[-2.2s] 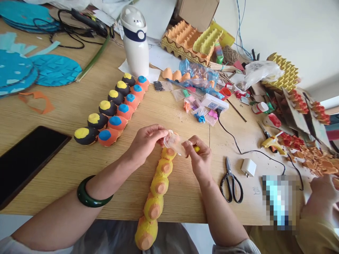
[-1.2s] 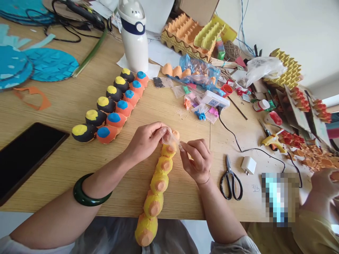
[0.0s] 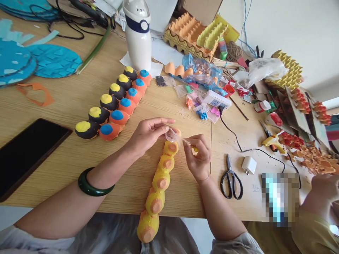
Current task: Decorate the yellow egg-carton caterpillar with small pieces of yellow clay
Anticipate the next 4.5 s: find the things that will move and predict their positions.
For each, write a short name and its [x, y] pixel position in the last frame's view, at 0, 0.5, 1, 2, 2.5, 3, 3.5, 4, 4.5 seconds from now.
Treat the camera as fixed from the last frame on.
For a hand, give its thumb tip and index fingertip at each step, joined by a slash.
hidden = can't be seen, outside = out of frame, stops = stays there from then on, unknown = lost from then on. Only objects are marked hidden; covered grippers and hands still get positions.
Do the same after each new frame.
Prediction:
clear plastic wrapper: [173, 136] [179, 135] [181, 136] [182, 146] [180, 146] [186, 130] [181, 137] [172, 146] [173, 153]
piece of yellow clay: [195, 150] [199, 144] [213, 140] [202, 138] [199, 136] [205, 135] [196, 138] [201, 137] [189, 138]
left hand: [174, 126]/[175, 122] [179, 129]/[178, 135] [182, 130]/[178, 135] [187, 140]/[189, 143] [187, 139]/[188, 142] [179, 129]/[181, 133] [179, 130]/[178, 119] [181, 135]/[180, 137] [182, 140]/[184, 144]
right hand: [185, 142]/[183, 144] [189, 137]/[187, 140] [206, 141]/[209, 129] [192, 137]/[187, 133] [197, 136]/[190, 133] [208, 132]/[200, 132] [193, 135]/[187, 134] [199, 135]/[193, 132] [191, 138]/[185, 135]

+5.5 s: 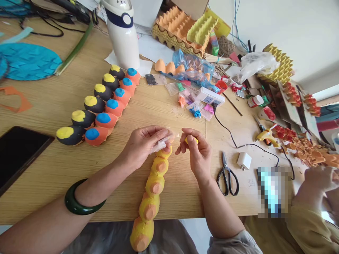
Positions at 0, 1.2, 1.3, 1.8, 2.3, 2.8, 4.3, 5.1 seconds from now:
clear plastic wrapper: [160, 145] [162, 132] [161, 134] [164, 141] [164, 139] [162, 140] [163, 138] [157, 129]
piece of yellow clay: [191, 140] [192, 129] [194, 129] [177, 135] [195, 132] [186, 132] [201, 131] [189, 127]
left hand: [171, 129]/[171, 134] [174, 133]/[169, 133] [174, 133]/[171, 131] [176, 138]/[176, 136] [176, 141]/[175, 127] [177, 142]/[168, 117] [173, 133]/[171, 122] [155, 120]/[158, 114]
right hand: [187, 137]/[183, 130] [191, 131]/[190, 125] [193, 133]/[193, 128] [184, 137]/[180, 126] [188, 138]/[186, 123] [183, 139]/[177, 127] [202, 132]/[192, 126] [190, 127]/[187, 130]

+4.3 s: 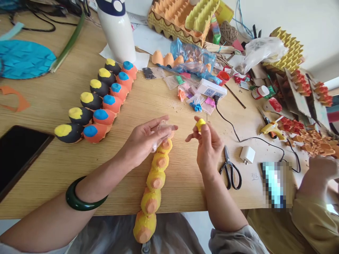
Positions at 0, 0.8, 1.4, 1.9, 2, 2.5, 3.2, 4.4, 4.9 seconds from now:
clear plastic wrapper: [162, 133] [156, 124] [162, 124] [161, 126] [162, 126] [170, 123] [179, 113] [185, 103] [194, 77]
piece of yellow clay: [201, 125] [189, 121] [185, 128] [179, 139] [178, 142] [180, 138] [194, 130] hidden hidden
left hand: [172, 127]/[170, 116] [153, 115]/[156, 109] [152, 107]/[159, 107] [152, 106]/[158, 109] [155, 109]/[161, 111] [168, 123]/[171, 109] [157, 114]/[158, 108] [158, 117]/[161, 116] [160, 121]/[163, 119]
right hand: [203, 126]/[192, 120] [190, 121]/[187, 124] [188, 128]/[185, 121] [174, 134]/[176, 132] [163, 138]/[169, 131] [162, 134]/[170, 134] [181, 124]/[183, 126] [188, 110]/[187, 115] [201, 83]/[198, 85]

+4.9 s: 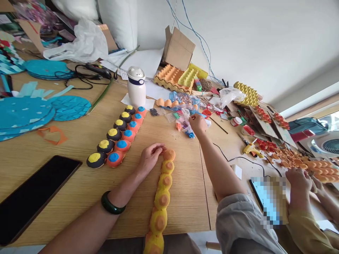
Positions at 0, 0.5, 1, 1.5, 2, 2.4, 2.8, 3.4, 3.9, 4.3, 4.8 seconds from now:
piece of yellow clay: hidden hidden [183, 137] [177, 158] [186, 150] [175, 159] [174, 160] [175, 157] stops
left hand: [164, 147]/[166, 145] [165, 147]/[166, 145] [163, 145]/[165, 142] [177, 158]/[180, 156] [168, 150]/[173, 147] [179, 161]/[181, 155] [179, 163]/[179, 152] [177, 159]/[179, 149] [177, 160]/[179, 148] [178, 159]/[177, 153] [170, 165]/[176, 147]
right hand: [191, 118]/[189, 119] [186, 110]/[186, 111] [183, 134]/[181, 133] [185, 151]/[174, 150] [189, 150]/[185, 149] [180, 155]/[177, 163] [180, 156]/[176, 161] [179, 155]/[177, 161] [179, 157]/[178, 159] [177, 158]/[177, 156] [178, 152]/[176, 159]

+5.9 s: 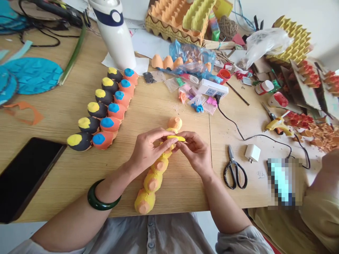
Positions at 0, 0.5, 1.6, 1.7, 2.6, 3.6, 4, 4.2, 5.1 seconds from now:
piece of yellow clay: [176, 138] [178, 138] [182, 133] [182, 134] [183, 135] [175, 139] [175, 139] [171, 134] [179, 134]
small lump of yellow clay: hidden hidden [158, 127] [153, 128] [160, 140] [158, 141] [162, 143] [157, 139] [159, 140]
left hand: [177, 139]/[178, 138] [174, 138]/[179, 135] [159, 123]/[166, 118] [156, 121]/[165, 120] [174, 137]/[179, 128] [177, 140]/[177, 144] [180, 143]/[179, 141] [176, 138]/[170, 146] [178, 139]/[177, 136]
right hand: [176, 143]/[179, 135] [181, 139]/[179, 140] [185, 133]/[179, 134] [185, 134]/[179, 134] [188, 132]/[183, 140] [181, 138]/[174, 150] [181, 139]/[176, 151] [181, 135]/[174, 147] [182, 137]/[177, 139]

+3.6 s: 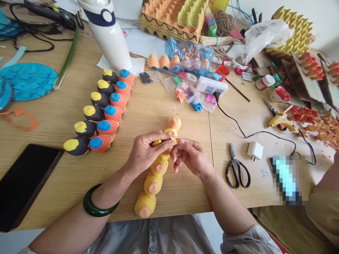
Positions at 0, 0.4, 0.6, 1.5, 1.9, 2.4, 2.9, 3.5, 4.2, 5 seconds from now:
piece of yellow clay: [174, 140] [173, 140] [169, 136] [177, 135] [172, 140] [172, 140] [174, 140] [172, 137] [169, 135] [184, 126]
left hand: [175, 141]/[176, 145] [178, 144]/[178, 142] [174, 139]/[169, 148] [177, 140]/[176, 137] [176, 142]/[177, 139] [176, 142]/[176, 141] [178, 145]/[179, 133] [177, 140]/[175, 142] [177, 138]/[172, 144] [163, 126]/[166, 128]
right hand: [179, 139]/[173, 151] [180, 140]/[175, 152] [180, 136]/[173, 148] [181, 138]/[176, 139] [179, 138]/[173, 151] [181, 138]/[176, 149] [181, 137]/[178, 149] [179, 138]/[174, 148] [174, 144]/[169, 143] [185, 130]/[183, 132]

